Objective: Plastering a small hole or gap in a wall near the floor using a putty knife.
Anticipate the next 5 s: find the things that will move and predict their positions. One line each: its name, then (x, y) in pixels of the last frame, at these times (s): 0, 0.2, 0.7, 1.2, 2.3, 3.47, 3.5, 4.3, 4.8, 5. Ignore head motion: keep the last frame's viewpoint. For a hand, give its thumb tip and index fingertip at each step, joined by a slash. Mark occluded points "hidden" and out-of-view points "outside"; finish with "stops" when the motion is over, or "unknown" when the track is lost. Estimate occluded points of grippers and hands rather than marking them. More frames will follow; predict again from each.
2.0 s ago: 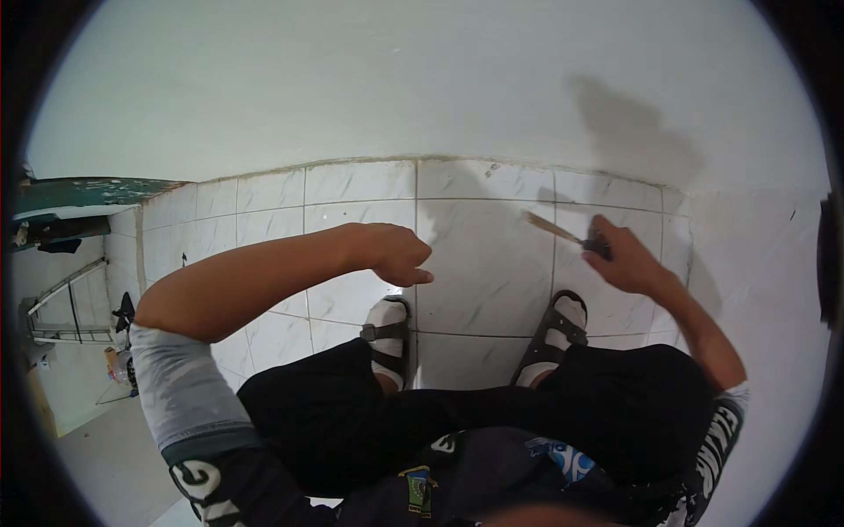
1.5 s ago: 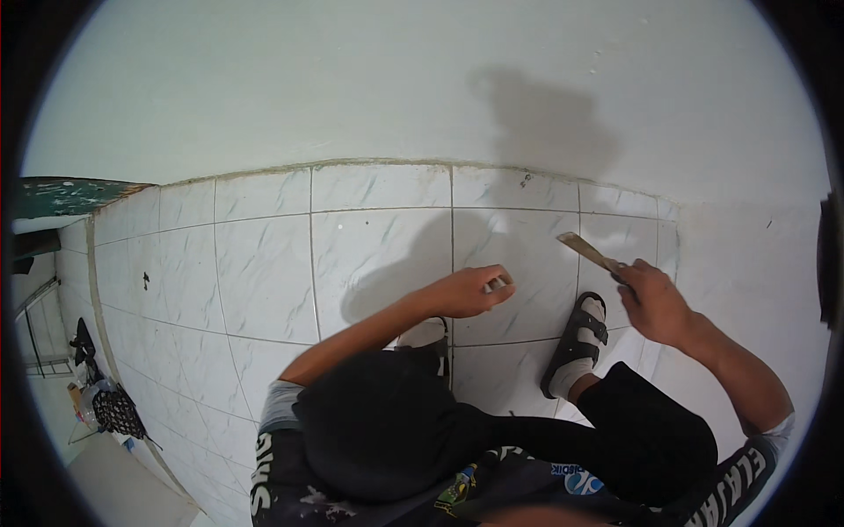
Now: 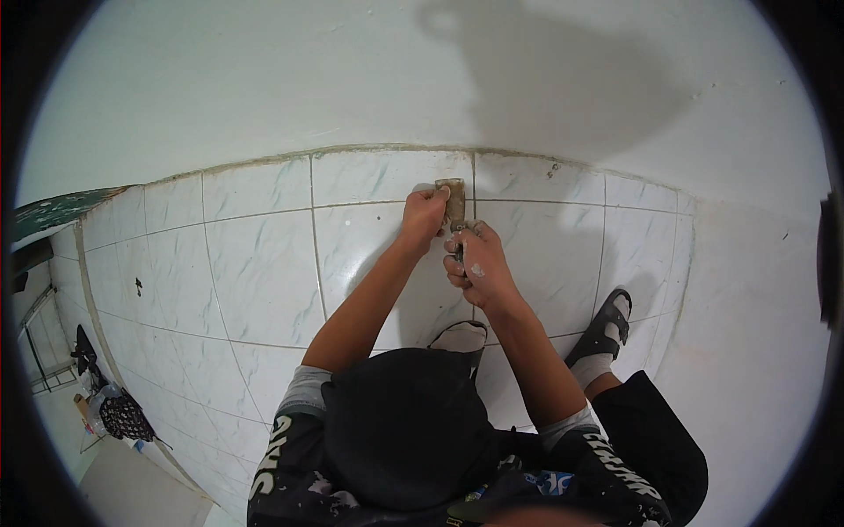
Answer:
metal putty knife with dark handle: (455, 220) (453, 210) (448, 210) (446, 213) (448, 214) (463, 207) (463, 201) (455, 197) (451, 191) (452, 212)
left hand: (448, 188)/(451, 201) (446, 178)/(449, 192) (442, 177)/(448, 192) (438, 177)/(445, 196) (438, 180)/(445, 197) (449, 175)/(455, 193) (450, 171)/(454, 189) (446, 167)/(450, 185) (443, 162)/(450, 181) (440, 178)/(450, 196)
right hand: (457, 232)/(461, 234) (453, 220)/(456, 221) (452, 224)/(451, 224) (445, 224)/(445, 226) (451, 224)/(452, 227) (468, 205)/(474, 215) (468, 200)/(473, 210) (460, 196)/(464, 209) (452, 187)/(457, 198) (451, 211)/(458, 221)

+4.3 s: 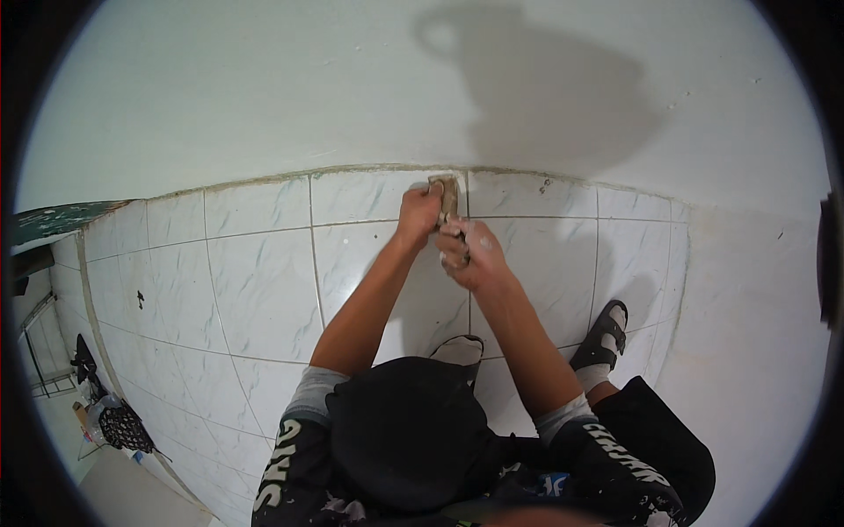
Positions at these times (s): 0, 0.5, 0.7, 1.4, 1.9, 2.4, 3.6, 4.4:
metal putty knife with dark handle: (450, 215) (445, 210) (446, 229) (444, 206) (455, 207) (461, 204) (465, 210) (470, 227)
left hand: (441, 186)/(445, 203) (437, 181)/(445, 199) (434, 196)/(444, 214) (433, 182)/(442, 193) (444, 182)/(453, 200) (449, 180)/(457, 193) (455, 183)/(462, 199) (460, 193)/(465, 212)
right hand: (453, 214)/(457, 227) (446, 206)/(451, 216) (446, 229)/(452, 238) (451, 206)/(457, 213) (458, 211)/(466, 221) (471, 206)/(476, 213) (472, 209)/(479, 220) (474, 225)/(479, 236)

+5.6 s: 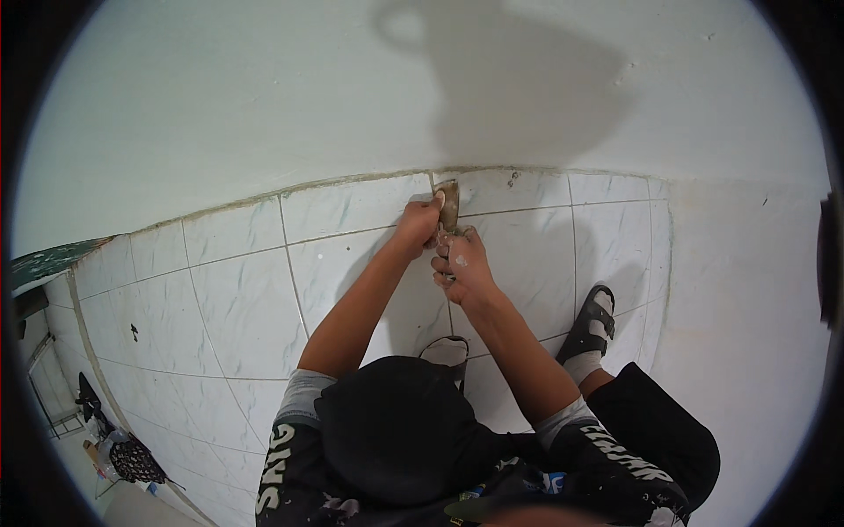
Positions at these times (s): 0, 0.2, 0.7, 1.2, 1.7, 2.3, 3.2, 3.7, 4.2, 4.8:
metal putty knife with dark handle: (448, 223) (449, 212) (441, 212) (452, 235) (458, 213) (451, 201) (446, 201) (471, 209) (472, 200) (476, 203)
left hand: (442, 192)/(444, 217) (442, 182)/(446, 207) (433, 181)/(438, 205) (445, 202)/(446, 223) (446, 185)/(450, 203) (441, 175)/(448, 194) (434, 178)/(440, 192) (457, 182)/(463, 200) (459, 176)/(465, 192) (464, 176)/(467, 198)
right hand: (441, 235)/(447, 234) (441, 224)/(449, 222) (434, 225)/(442, 222) (455, 233)/(461, 243) (460, 218)/(467, 225) (454, 203)/(463, 209) (448, 202)/(458, 210) (476, 206)/(486, 216) (479, 203)/(487, 208) (484, 202)/(492, 214)

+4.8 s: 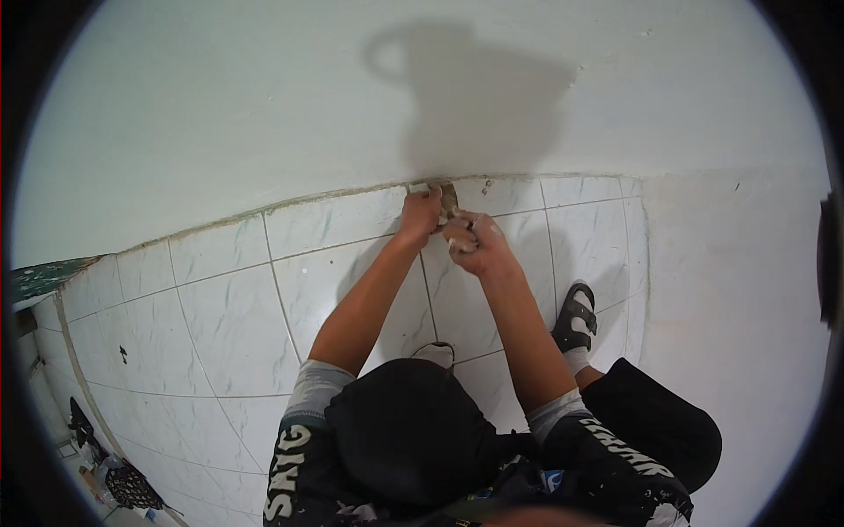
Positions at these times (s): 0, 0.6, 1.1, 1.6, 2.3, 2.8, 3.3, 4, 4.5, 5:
metal putty knife with dark handle: (452, 212) (480, 246) (501, 233) (502, 223) (490, 222) (442, 229) (366, 280) (341, 291) (325, 286) (332, 285)
left hand: (440, 187)/(443, 208) (458, 273)/(452, 277) (385, 247)/(360, 213) (446, 248)/(427, 210) (309, 241)/(276, 224) (433, 280)/(424, 249) (344, 285)/(360, 294) (325, 274)/(335, 285) (314, 275)/(328, 275) (321, 271)/(336, 271)
right hand: (459, 210)/(468, 221) (486, 268)/(489, 252) (506, 255)/(511, 242) (509, 245)/(509, 234) (501, 243)/(498, 229) (455, 246)/(453, 236) (384, 301)/(379, 284) (346, 315)/(343, 308) (327, 314)/(331, 310) (327, 312)/(333, 308)

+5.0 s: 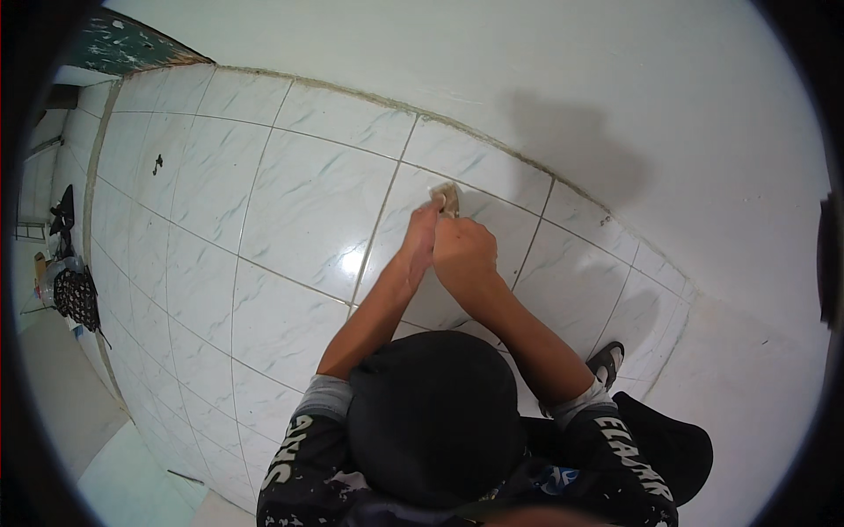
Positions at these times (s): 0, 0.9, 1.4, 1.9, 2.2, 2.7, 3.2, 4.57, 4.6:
metal putty knife with dark handle: (450, 216) (446, 209) (451, 218) (447, 210) (452, 204) (456, 190) (450, 186) (442, 233) (441, 233)
left hand: (441, 199)/(453, 208) (440, 194)/(451, 205) (441, 199)/(449, 212) (438, 193)/(446, 208) (446, 184)/(453, 201) (448, 174)/(456, 189) (442, 171)/(455, 182) (430, 222)/(442, 240) (430, 221)/(440, 240)
right hand: (439, 237)/(444, 237) (442, 236)/(446, 235) (443, 244)/(446, 238) (443, 239)/(446, 237) (446, 227)/(449, 224) (447, 216)/(452, 213) (446, 204)/(449, 203) (449, 264)/(448, 248) (449, 264)/(447, 246)

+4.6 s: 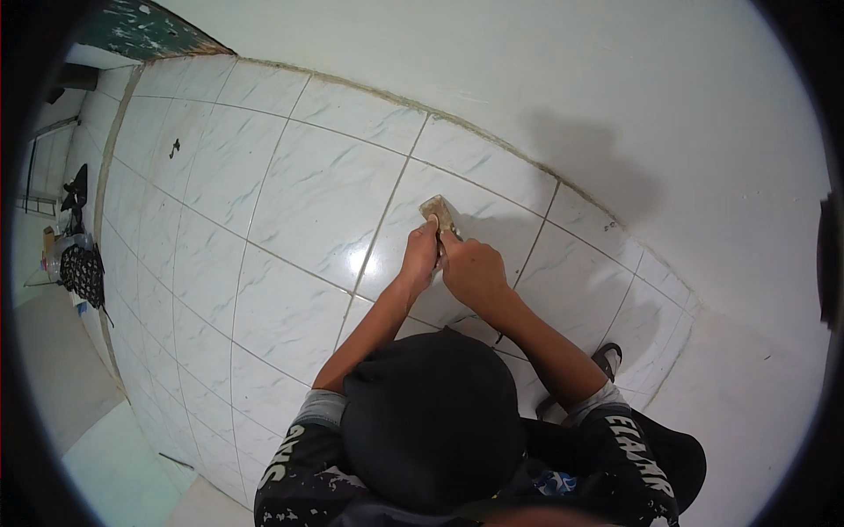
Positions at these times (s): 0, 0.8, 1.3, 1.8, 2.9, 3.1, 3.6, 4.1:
metal putty knife with dark handle: (446, 228) (374, 295) (405, 248) (361, 251) (375, 240) (378, 238) (358, 235) (332, 243)
left hand: (435, 216)/(444, 236) (353, 296)/(363, 300) (369, 233)/(390, 250) (347, 243)/(359, 254) (373, 223)/(383, 232) (374, 220)/(387, 229) (349, 233)/(353, 248) (317, 307)/(323, 324)
right hand: (451, 258)/(451, 241) (401, 309)/(395, 283) (429, 262)/(415, 241) (386, 280)/(371, 263) (375, 273)/(378, 251) (379, 270)/(381, 252) (368, 257)/(365, 245) (340, 259)/(341, 254)

